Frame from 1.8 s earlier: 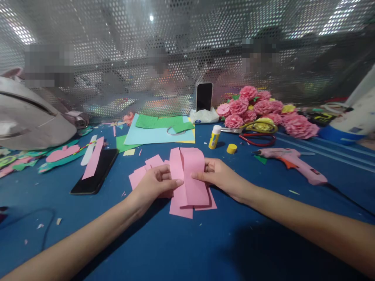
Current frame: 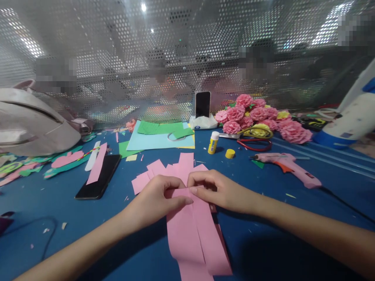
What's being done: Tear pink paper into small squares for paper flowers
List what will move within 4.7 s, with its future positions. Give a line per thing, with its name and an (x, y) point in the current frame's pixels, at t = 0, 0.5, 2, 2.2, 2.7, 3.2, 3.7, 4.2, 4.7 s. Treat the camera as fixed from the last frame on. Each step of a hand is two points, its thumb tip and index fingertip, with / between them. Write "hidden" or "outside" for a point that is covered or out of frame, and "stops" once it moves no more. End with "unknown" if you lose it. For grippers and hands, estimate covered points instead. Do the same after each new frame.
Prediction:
narrow pink paper strip: (209, 234) (206, 233) (210, 230) (210, 228) (211, 227) (211, 224) (209, 217) (208, 218) (205, 217)
left hand: (192, 198)/(187, 204) (187, 193)/(179, 207) (184, 187)/(186, 197) (185, 183)/(186, 192) (188, 186)/(186, 196) (192, 186)/(186, 187) (189, 180)/(181, 186) (189, 184)/(172, 189) (187, 184)/(176, 190)
right hand: (190, 191)/(196, 197) (191, 193)/(201, 199) (191, 187)/(195, 195) (190, 182)/(193, 191) (189, 182)/(192, 191) (191, 177)/(195, 186) (187, 180)/(199, 186) (185, 182)/(192, 186) (186, 180)/(195, 187)

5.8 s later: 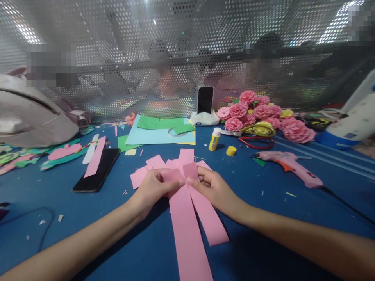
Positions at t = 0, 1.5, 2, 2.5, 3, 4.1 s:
wide pink paper strip: (186, 226) (176, 225) (176, 223) (184, 223) (186, 222) (148, 184)
narrow pink paper strip: (206, 212) (204, 214) (204, 210) (204, 207) (206, 204) (124, 149)
left hand: (186, 180)/(179, 187) (187, 187)/(183, 190) (185, 178)/(178, 187) (185, 178)/(176, 189) (186, 180)/(178, 186) (181, 175)/(177, 166)
right hand: (186, 180)/(187, 181) (188, 182)/(187, 179) (186, 182)/(183, 175) (187, 177)/(186, 176) (189, 174)/(191, 176) (91, 139)/(81, 139)

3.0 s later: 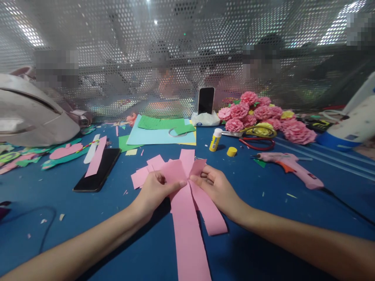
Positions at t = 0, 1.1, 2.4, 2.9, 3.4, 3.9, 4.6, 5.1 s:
wide pink paper strip: (187, 222) (149, 184) (189, 203) (194, 202) (194, 206) (194, 209) (194, 208) (194, 216)
narrow pink paper strip: (207, 205) (126, 149) (113, 155) stops
red and yellow scissors: (244, 137) (244, 137) (244, 137) (244, 137) (249, 133) (247, 135) (279, 118) hidden
left hand: (187, 181)/(179, 187) (182, 175)/(177, 167) (175, 173)/(166, 181) (180, 177)/(177, 182) (180, 176)/(172, 191) (178, 173)/(164, 190) (178, 173)/(165, 191) (179, 174)/(163, 198)
right hand: (190, 175)/(192, 176) (93, 138)/(83, 139) unknown

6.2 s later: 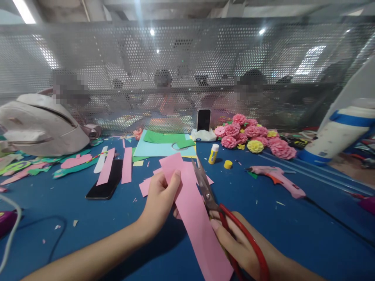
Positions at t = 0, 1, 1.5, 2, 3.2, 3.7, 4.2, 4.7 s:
wide pink paper strip: (195, 217) (195, 215) (194, 214) (193, 209) (191, 203) (192, 201) (194, 201) (195, 204)
red and yellow scissors: (212, 205) (212, 214) (211, 213) (210, 211) (208, 208) (212, 207) stops
left hand: (182, 170)/(182, 195) (186, 173)/(177, 192) (185, 174)/(179, 196) (184, 174)/(178, 197) (183, 173)/(176, 198) (183, 172)/(177, 198) (188, 175)/(177, 197) (189, 174)/(178, 197)
right hand: (209, 220)/(211, 237) (209, 228)/(218, 245) (208, 221)/(215, 243) (205, 219)/(208, 242) (197, 233)/(206, 259) (217, 218)/(199, 238) (214, 216)/(204, 241) (206, 210)/(207, 232)

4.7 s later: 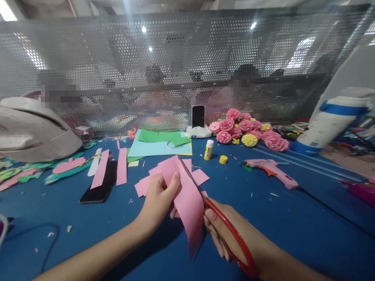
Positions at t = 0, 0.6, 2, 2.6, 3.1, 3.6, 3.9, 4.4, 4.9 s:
wide pink paper strip: (189, 201) (191, 205) (191, 207) (192, 209) (192, 209) (193, 213) stops
left hand: (181, 172)/(171, 196) (186, 176)/(174, 201) (187, 175)/(173, 195) (189, 176)/(171, 200) (188, 176)/(173, 200) (189, 177)/(173, 200) (187, 177)/(171, 195) (188, 177)/(173, 200) (187, 179)/(178, 208)
right hand: (200, 207)/(202, 228) (198, 206)/(203, 218) (204, 220)/(193, 203) (197, 208)/(197, 212) (197, 210)/(199, 214) (198, 224)/(198, 220) (197, 212)/(197, 219) (204, 212)/(198, 215) (201, 213)/(195, 212)

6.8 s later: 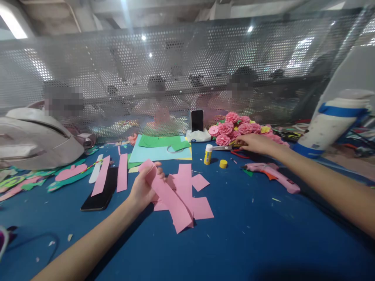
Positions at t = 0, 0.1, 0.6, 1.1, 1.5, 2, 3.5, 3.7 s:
wide pink paper strip: (167, 195) (167, 195) (178, 188) (188, 189) (180, 189) (178, 183) (181, 180) (181, 180)
left hand: (155, 165)/(159, 165) (155, 165)/(157, 165) (169, 171)/(176, 167) (193, 192)/(192, 178) (182, 187)/(178, 183) (175, 179)/(170, 177) (177, 181)/(175, 185) (178, 181)/(174, 186)
right hand: (237, 145)/(237, 143) (236, 141)/(235, 141) (189, 211)/(191, 212) (186, 201)/(187, 192) (187, 202)/(190, 192) (189, 192)/(189, 184) (193, 175)/(194, 177) (193, 175)/(194, 177)

